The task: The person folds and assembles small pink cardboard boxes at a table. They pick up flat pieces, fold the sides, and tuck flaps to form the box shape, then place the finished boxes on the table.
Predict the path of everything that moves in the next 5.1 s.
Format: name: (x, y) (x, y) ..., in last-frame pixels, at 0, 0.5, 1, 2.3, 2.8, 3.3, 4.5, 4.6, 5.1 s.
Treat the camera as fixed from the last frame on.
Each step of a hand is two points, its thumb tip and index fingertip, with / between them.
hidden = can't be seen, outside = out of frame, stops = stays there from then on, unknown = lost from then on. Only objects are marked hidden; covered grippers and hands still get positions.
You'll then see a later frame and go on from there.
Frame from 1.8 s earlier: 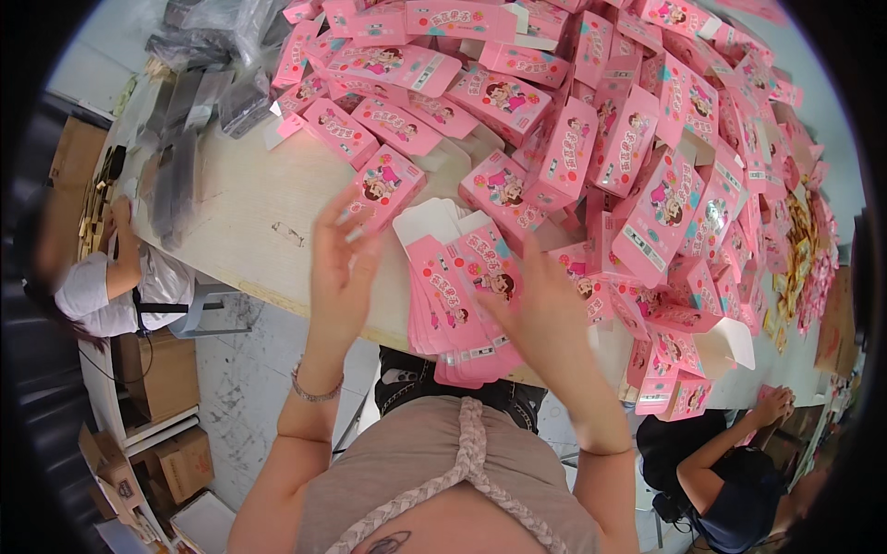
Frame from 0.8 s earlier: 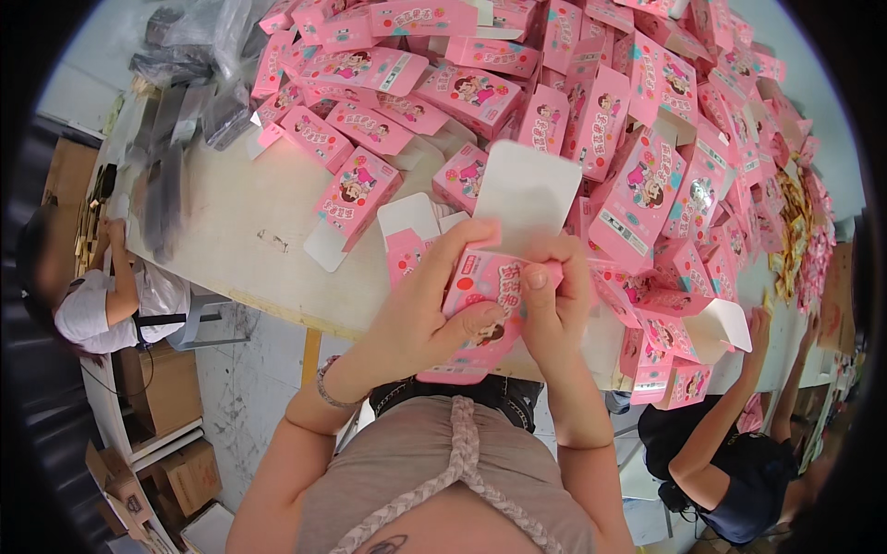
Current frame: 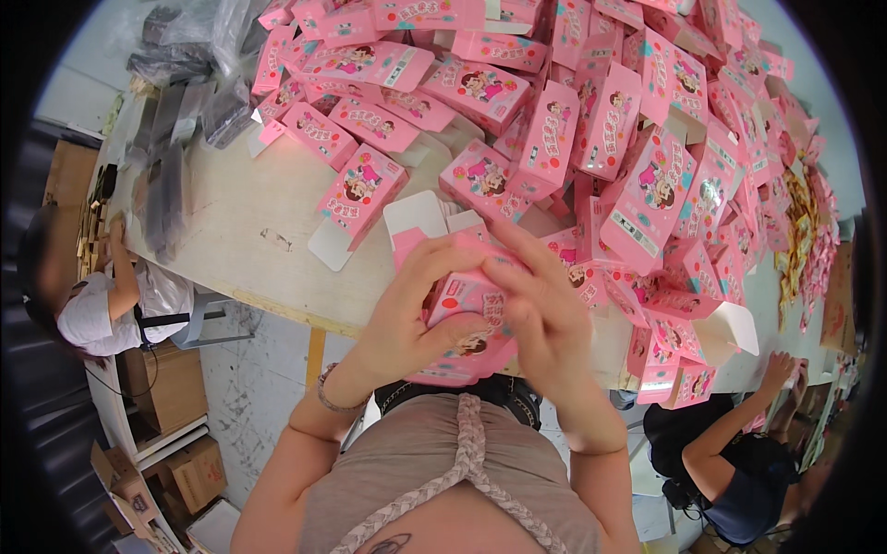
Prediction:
pink cardboard box: hidden (465, 280) (469, 292) (478, 304) (470, 312) hidden hidden hidden hidden
pink cardboard box: hidden hidden hidden hidden hidden (470, 291) (469, 324) (466, 321) (456, 316)
left hand: (478, 336)/(467, 252) (395, 263)/(367, 206) (412, 253)/(358, 208) (498, 306)/(468, 213) (492, 333)/(462, 240) (364, 234)/(332, 170) (488, 308)/(469, 245) (485, 306)/(466, 242) (470, 329)/(450, 258)
right hand: (492, 308)/(495, 260) (483, 289)/(517, 234) (501, 297)/(514, 289) (503, 263)/(537, 212) (508, 287)/(503, 249) (542, 268)/(595, 203) (504, 255)/(518, 237) (497, 258)/(502, 247) (491, 318)/(476, 277)

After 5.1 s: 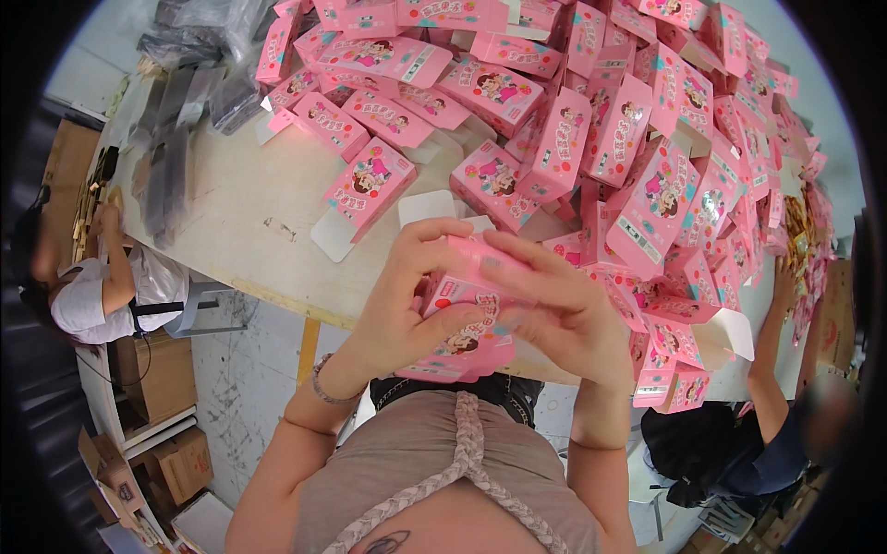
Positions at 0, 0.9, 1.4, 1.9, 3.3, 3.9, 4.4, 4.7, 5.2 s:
pink cardboard box: hidden (457, 260) (479, 302) (487, 306) hidden hidden hidden hidden hidden
pink cardboard box: hidden hidden hidden hidden (485, 292) (477, 304) (472, 306) (508, 247) hidden
pink cardboard box: hidden hidden hidden hidden hidden hidden hidden (467, 323) (477, 273)
left hand: (479, 324)/(462, 253) (406, 211)/(427, 196) (480, 293)/(458, 214) (496, 308)/(463, 221) (460, 246)/(474, 179) (493, 305)/(467, 231) (484, 310)/(478, 251) (417, 270)/(409, 220) (421, 256)/(399, 210)
right hand: (500, 314)/(489, 273) (483, 321)/(486, 265) (481, 271)/(506, 230) (510, 251)/(508, 225) (479, 292)/(533, 194) (502, 244)/(496, 225) (496, 283)/(489, 252) (521, 299)/(530, 242) (494, 283)/(520, 246)

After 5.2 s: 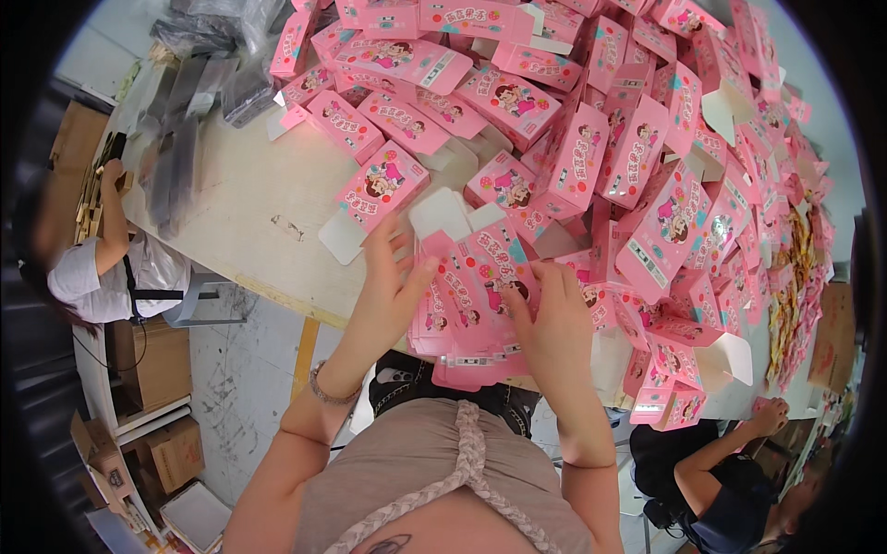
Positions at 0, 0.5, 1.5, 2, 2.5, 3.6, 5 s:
pink cardboard box: (488, 284) (492, 296) (487, 331) (481, 316) hidden hidden hidden
pink cardboard box: hidden hidden hidden hidden (494, 323) (495, 347) hidden
pink cardboard box with open flap: (380, 186) (356, 186) stops
left hand: (434, 263)/(413, 215) (440, 234)/(415, 198) (508, 313)/(494, 251) (498, 326)/(478, 254) (400, 245)/(382, 186) (513, 341)/(498, 257) (411, 258)/(400, 219)
right hand: (504, 294)/(532, 260) (513, 313)/(532, 316) (531, 274)/(562, 247) (508, 312)/(512, 274) (515, 328)/(554, 258) (541, 290)/(561, 267) (502, 330)/(508, 286)

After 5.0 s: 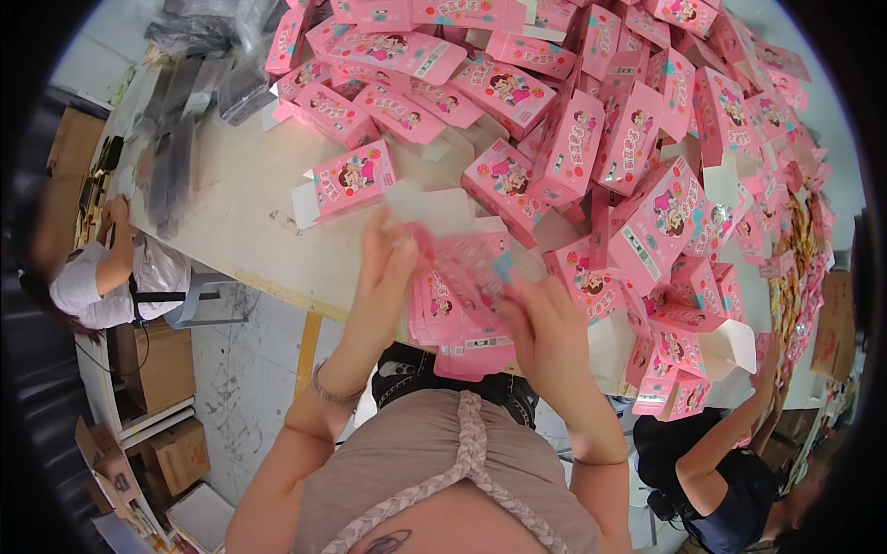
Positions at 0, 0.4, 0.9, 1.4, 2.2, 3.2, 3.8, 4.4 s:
pink cardboard box: (464, 266) (509, 291) (495, 309) (479, 312) hidden hidden hidden hidden
pink cardboard box: hidden hidden hidden hidden (468, 270) (480, 319) hidden hidden
pink cardboard box: hidden hidden hidden hidden hidden hidden (478, 281) (490, 259)
left hand: (409, 247)/(397, 209) (498, 278)/(491, 211) (514, 321)/(484, 237) (461, 287)/(442, 232) (439, 246)/(449, 208) (499, 342)/(470, 255) (388, 245)/(365, 200) (461, 242)/(457, 189)
right hand: (503, 318)/(507, 273) (515, 274)/(574, 202) (528, 269)/(530, 246) (536, 283)/(538, 227) (489, 327)/(497, 265) (516, 315)/(510, 282) (492, 274)/(538, 221) (486, 298)/(536, 206)

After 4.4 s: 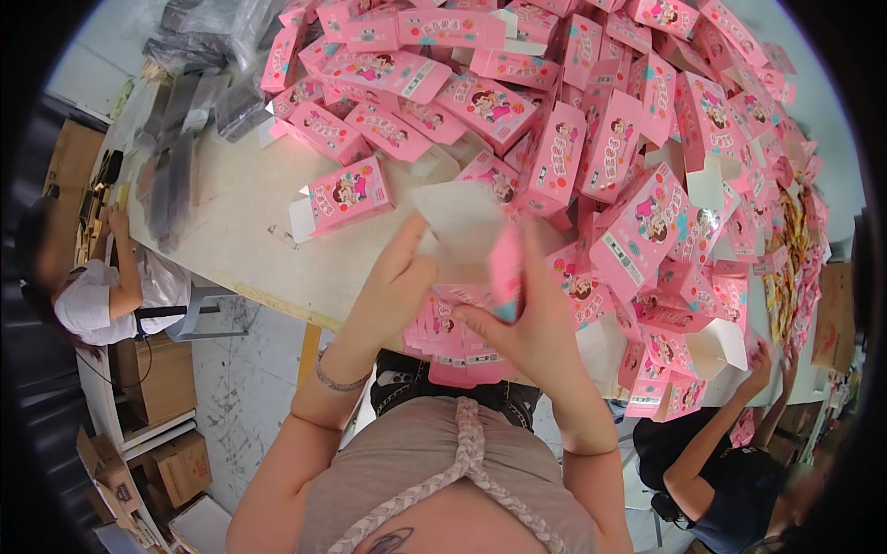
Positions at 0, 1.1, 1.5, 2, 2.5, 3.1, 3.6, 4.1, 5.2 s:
pink cardboard box: (474, 270) (460, 326) hidden hidden hidden hidden hidden hidden hidden
pink cardboard box: hidden hidden (472, 300) (484, 275) (471, 351) (450, 342) hidden hidden hidden
pink cardboard box: hidden hidden hidden hidden hidden hidden (462, 299) (458, 268) (458, 331)
left hand: (446, 255)/(442, 204) (451, 320)/(436, 260) (405, 272)/(388, 230) (446, 259)/(438, 207) (487, 328)/(474, 269) (458, 345)/(451, 285) (410, 274)/(398, 231) (431, 245)/(402, 186) (475, 356)/(468, 281)
right hand: (472, 307)/(516, 217) (506, 309)/(501, 266) (490, 306)/(528, 252) (466, 321)/(519, 221) (506, 280)/(515, 261) (482, 351)/(469, 300) (478, 315)/(516, 260) (474, 322)/(488, 251) (488, 329)/(482, 293)

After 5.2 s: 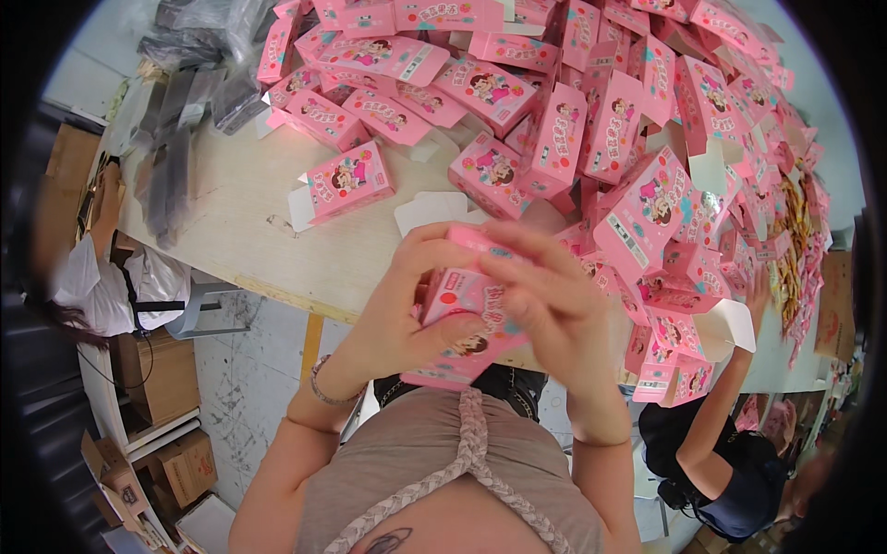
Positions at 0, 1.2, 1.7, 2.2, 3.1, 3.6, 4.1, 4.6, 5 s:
pink cardboard box: hidden (466, 257) (481, 293) (474, 292) hidden hidden hidden hidden hidden
pink cardboard box: hidden hidden hidden hidden (471, 285) (457, 266) (500, 278) (494, 282) (494, 288)
left hand: (482, 338)/(474, 259) (425, 212)/(442, 202) (500, 307)/(478, 232) (493, 329)/(465, 224) (386, 236)/(356, 180) (425, 243)/(422, 212) (471, 241)/(471, 188) (520, 301)/(492, 195) (503, 303)/(491, 244)
right hand: (495, 309)/(489, 270) (485, 305)/(484, 246) (508, 261)/(523, 225) (505, 268)/(507, 243) (534, 261)/(582, 194) (494, 306)/(499, 269) (495, 297)/(510, 230) (536, 256)/(533, 235) (529, 248)/(519, 235)

